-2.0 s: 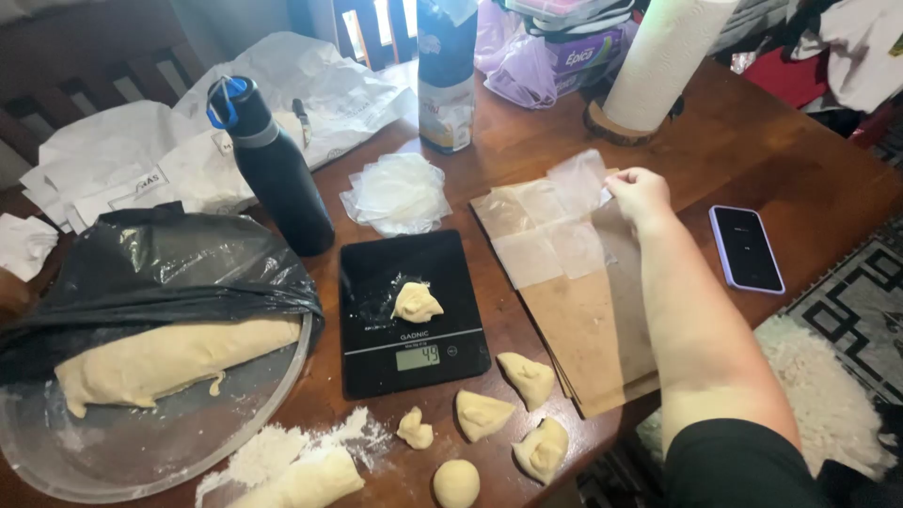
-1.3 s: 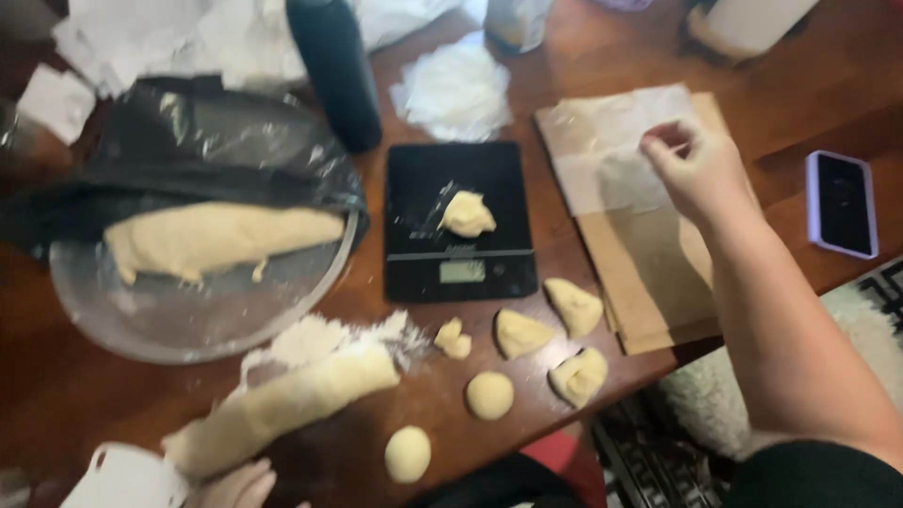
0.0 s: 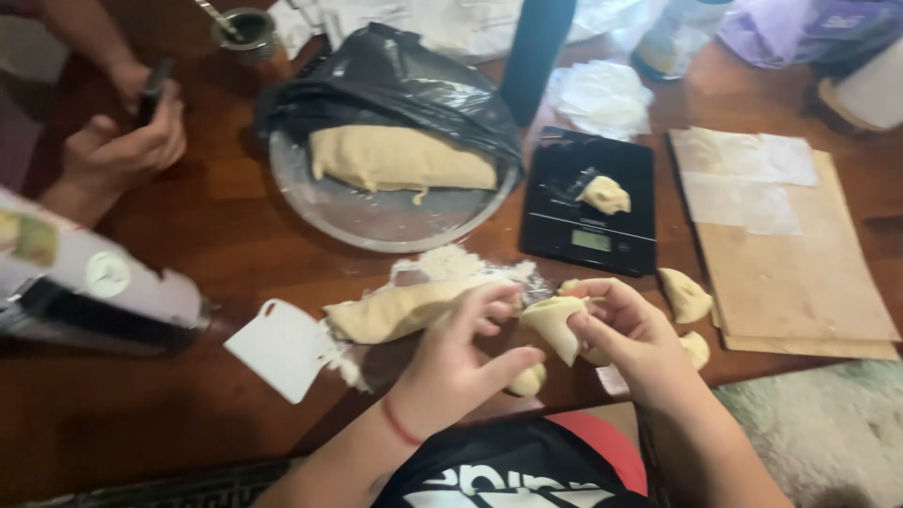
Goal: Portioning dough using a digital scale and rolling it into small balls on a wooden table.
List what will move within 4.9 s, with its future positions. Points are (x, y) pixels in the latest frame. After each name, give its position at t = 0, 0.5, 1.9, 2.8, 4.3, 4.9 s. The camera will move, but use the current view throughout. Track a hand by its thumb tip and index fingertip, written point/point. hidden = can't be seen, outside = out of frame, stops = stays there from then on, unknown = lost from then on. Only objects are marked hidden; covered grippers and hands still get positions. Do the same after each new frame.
dough portion: (555, 323) (515, 319) (491, 327) stops
left hand: (536, 357)/(516, 292) (500, 309)/(498, 291) (490, 313)/(508, 304) (489, 307)/(509, 294) (488, 311)/(508, 295) (483, 301)/(514, 301)
right hand: (575, 321)/(566, 295) (512, 352)/(521, 316) (493, 363)/(496, 331) (487, 360)/(511, 312) (484, 364)/(502, 314) (500, 350)/(509, 328)

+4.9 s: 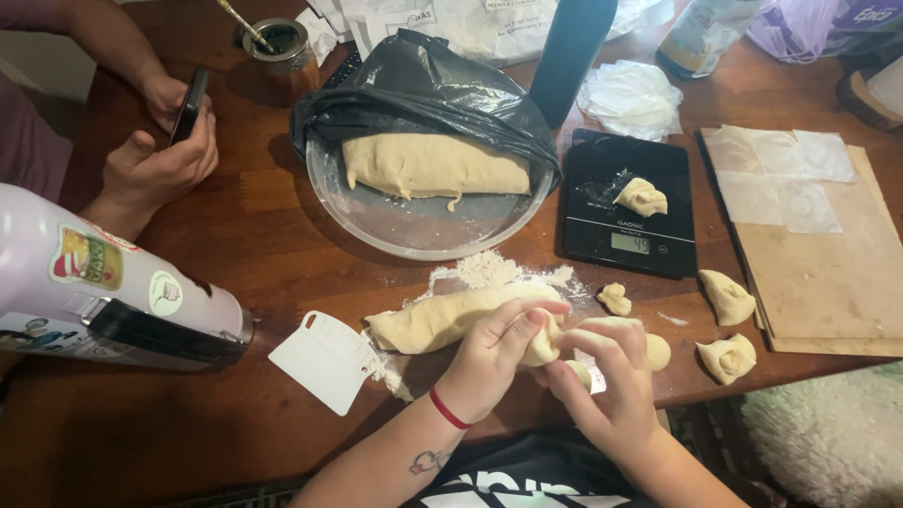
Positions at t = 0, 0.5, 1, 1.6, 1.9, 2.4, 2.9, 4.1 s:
dough portion: (539, 337) (531, 341) (514, 334) (511, 354) (493, 392) (497, 383) (481, 393) hidden
left hand: (538, 314)/(567, 312) (538, 311)/(567, 323) (515, 310)/(537, 337) (494, 369)/(500, 266) (495, 365)/(533, 366) (366, 378)/(357, 319) (356, 359)/(350, 332) (375, 359)/(378, 338)
right hand: (556, 363)/(564, 340) (555, 359)/(561, 343) (556, 361)/(572, 330) (535, 363)/(508, 333) (526, 372)/(494, 373) (514, 405)/(502, 372) (509, 414)/(483, 375) (479, 449)/(457, 414)

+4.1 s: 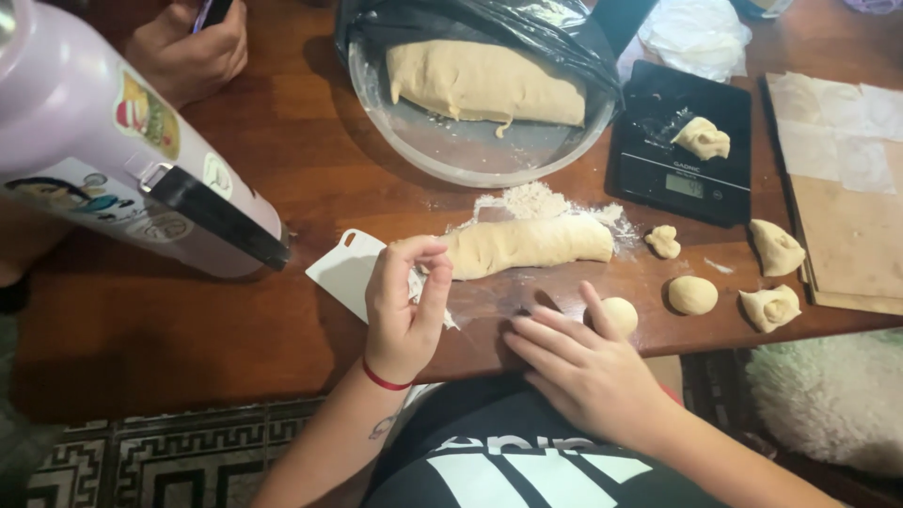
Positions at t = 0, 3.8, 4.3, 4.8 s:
round dough ball: (691, 295) (818, 200) (858, 96) (864, 93)
right hand: (525, 372)/(508, 336) (821, 210)/(822, 166) (849, 110)/(869, 81) (885, 147)/(893, 115)

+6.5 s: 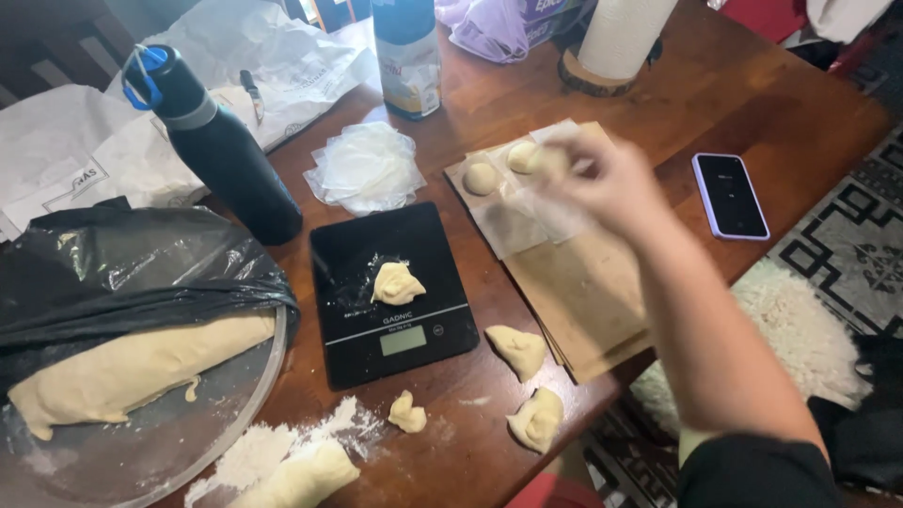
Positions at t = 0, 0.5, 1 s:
round dough ball: (553, 164) (560, 145) (545, 157)
right hand: (540, 183)/(543, 144) (552, 157)/(549, 133) (506, 378)/(504, 325)

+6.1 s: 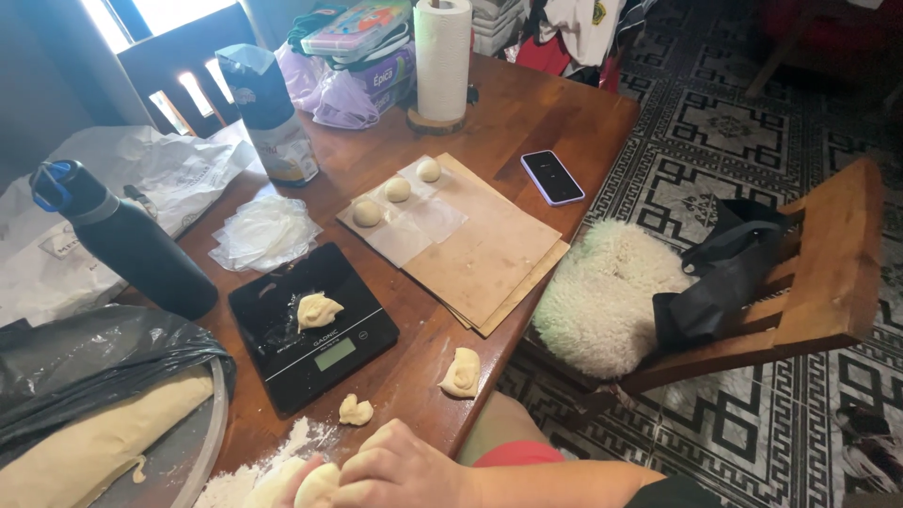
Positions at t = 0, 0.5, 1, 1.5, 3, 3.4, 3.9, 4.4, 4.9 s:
dough portion: (319, 487) (317, 495) outside (327, 480) outside outside outside outside outside
right hand: (358, 501)/(331, 491) (356, 504)/(322, 497) outside (356, 492)/(345, 461) outside/(342, 487) outside/(333, 496) outside/(337, 489) outside/(310, 504) outside

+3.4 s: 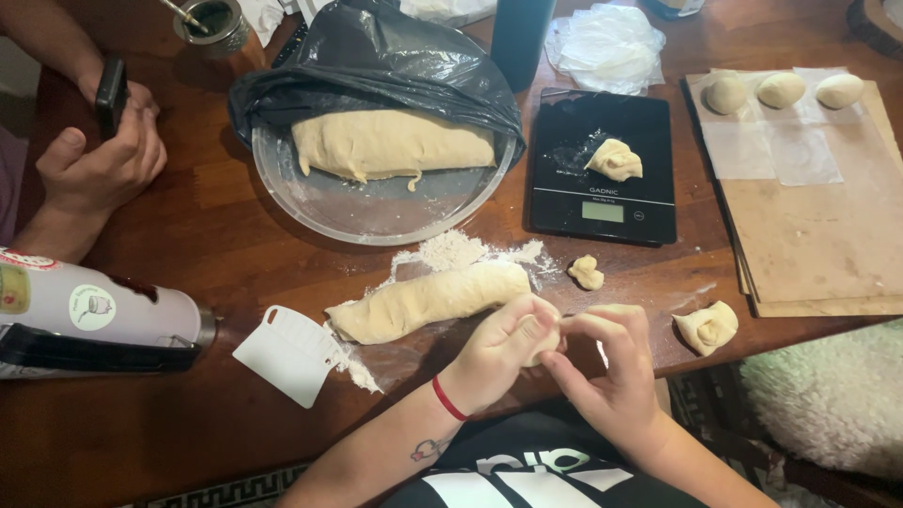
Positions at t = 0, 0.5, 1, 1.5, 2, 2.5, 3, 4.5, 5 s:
dough portion: (540, 339) (527, 334) (537, 332) (540, 361) (606, 329) (584, 334) (587, 343) (570, 350) (576, 347)
left hand: (549, 317)/(560, 333) (527, 300)/(542, 327) (528, 320)/(569, 289) (550, 330)/(582, 329) (506, 349)/(522, 272) (512, 343)/(527, 275) (506, 333)/(526, 285) (515, 338)/(536, 295) (515, 333)/(538, 292)
right hand: (548, 354)/(569, 324) (549, 352)/(575, 321) (537, 353)/(532, 310) (553, 335)/(521, 363) (610, 352)/(608, 315) (592, 347)/(579, 311) (587, 349)/(582, 317) (581, 373)/(562, 335) (580, 368)/(566, 330)

